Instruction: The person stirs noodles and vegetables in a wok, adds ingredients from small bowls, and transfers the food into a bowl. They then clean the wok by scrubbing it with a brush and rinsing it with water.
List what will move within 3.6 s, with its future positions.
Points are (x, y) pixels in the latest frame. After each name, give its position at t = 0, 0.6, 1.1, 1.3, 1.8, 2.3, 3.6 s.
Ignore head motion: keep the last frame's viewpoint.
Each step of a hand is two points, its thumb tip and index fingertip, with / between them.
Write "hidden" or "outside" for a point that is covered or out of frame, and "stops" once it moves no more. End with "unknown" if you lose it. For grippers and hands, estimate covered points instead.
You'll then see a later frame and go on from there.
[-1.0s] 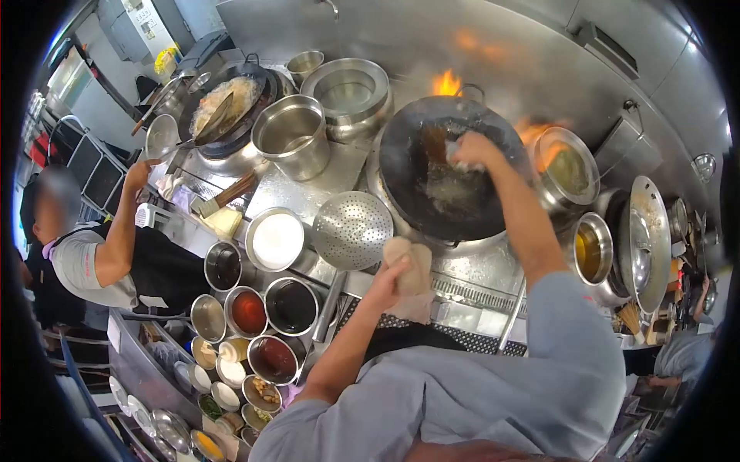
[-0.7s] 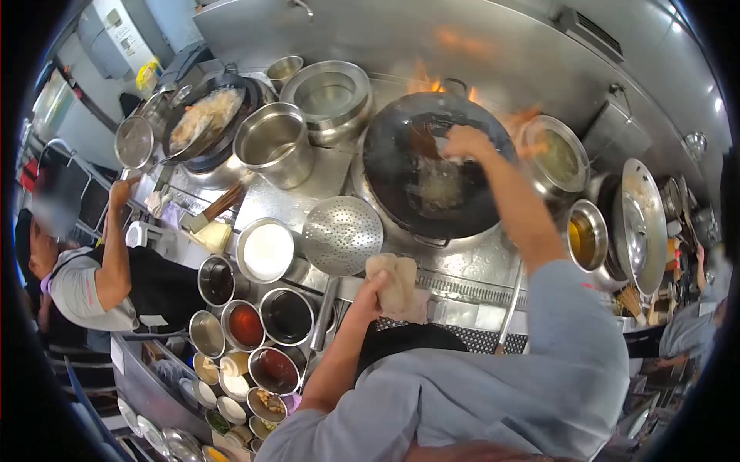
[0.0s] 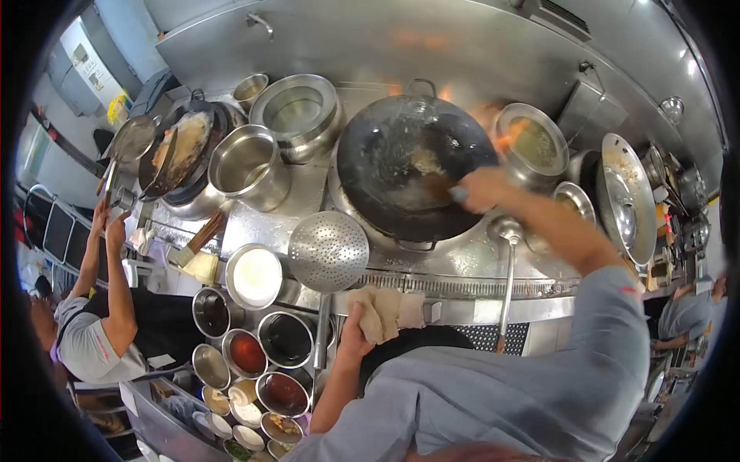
black wok: (417, 169) (417, 169) (417, 169) (417, 169) (417, 169) (424, 162) (432, 158)
bamboo wok brush: (447, 191) (458, 135) (430, 140) (406, 191) (412, 138) (420, 171) (494, 282)
beige cloth: (376, 312) (353, 327) (354, 323) (348, 323) (360, 343) (402, 233) (414, 185)
left hand: (355, 304)/(373, 290) (342, 331)/(355, 316) (343, 324)/(358, 313) (340, 324)/(352, 309) (351, 345)/(348, 318) (396, 221)/(411, 226) (429, 211)/(396, 186)
right hand: (470, 202)/(473, 194) (469, 154)/(475, 146) (442, 151)/(448, 145) (429, 202)/(429, 186) (410, 143)/(410, 137) (434, 195)/(435, 186) (506, 289)/(490, 286)

